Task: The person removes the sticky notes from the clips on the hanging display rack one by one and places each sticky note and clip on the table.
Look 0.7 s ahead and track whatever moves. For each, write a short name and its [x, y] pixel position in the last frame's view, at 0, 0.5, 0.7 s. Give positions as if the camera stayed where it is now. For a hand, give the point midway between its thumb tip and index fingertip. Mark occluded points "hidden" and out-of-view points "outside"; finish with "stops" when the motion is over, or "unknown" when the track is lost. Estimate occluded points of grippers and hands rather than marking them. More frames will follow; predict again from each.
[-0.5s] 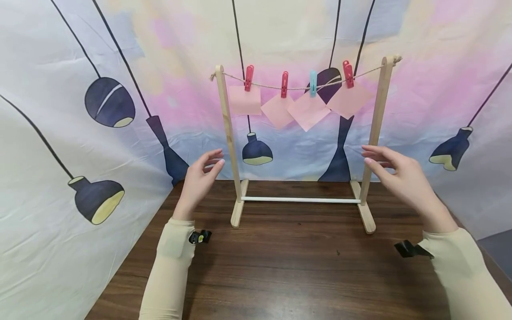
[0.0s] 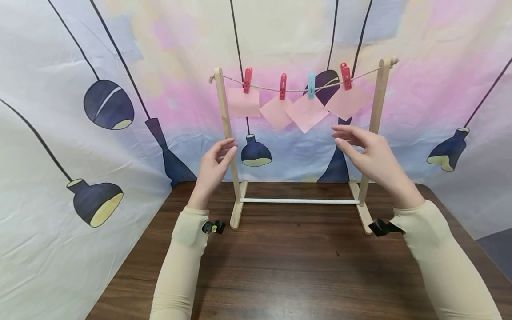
left hand: [229, 143] [235, 129] [235, 126]
right hand: [327, 134] [293, 102] [281, 90]

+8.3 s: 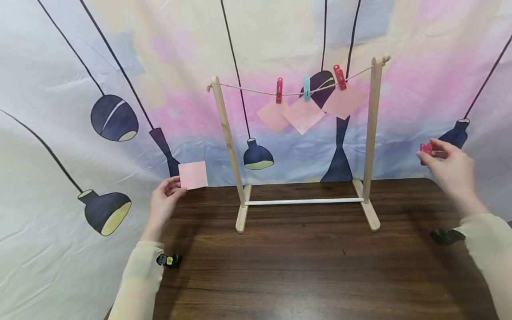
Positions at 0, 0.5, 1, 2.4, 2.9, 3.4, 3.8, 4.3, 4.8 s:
pink sticky note: [193, 175] [197, 187] [204, 197] [218, 213] [220, 215] stops
red clothespin: [426, 152] [414, 168] [408, 185] [391, 207] [391, 209] stops
left hand: [176, 183] [181, 194] [188, 204] [202, 217] [204, 220] stops
right hand: [420, 144] [409, 167] [403, 186] [391, 209] [392, 211] stops

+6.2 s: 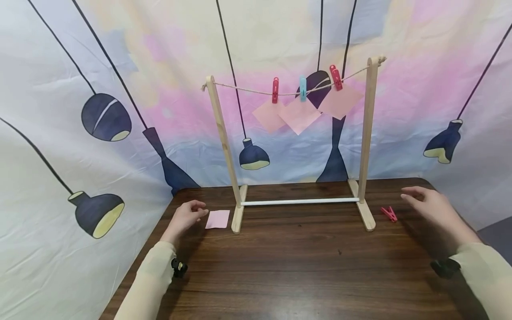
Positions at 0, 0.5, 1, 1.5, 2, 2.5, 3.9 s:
left hand: [199, 209] [211, 203] [216, 192] [219, 180] [218, 163] [223, 144] [253, 122]
right hand: [397, 193] [387, 188] [376, 180] [366, 169] [354, 157] [335, 133] [278, 70]

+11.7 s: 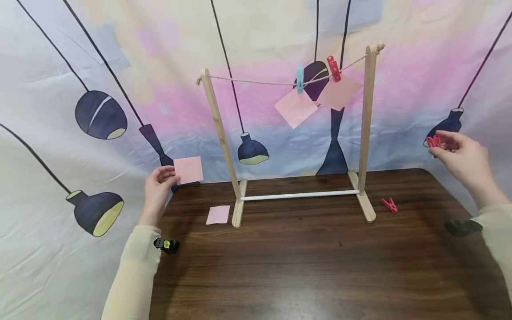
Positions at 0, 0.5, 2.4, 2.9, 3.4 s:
pink sticky note: [188, 170] [188, 177] [188, 207] [189, 209] [190, 213]
red clothespin: [434, 141] [432, 162] hidden [416, 198] hidden
left hand: [169, 173] [169, 180] [171, 206] [171, 210] [172, 215]
right hand: [429, 138] [427, 161] unknown

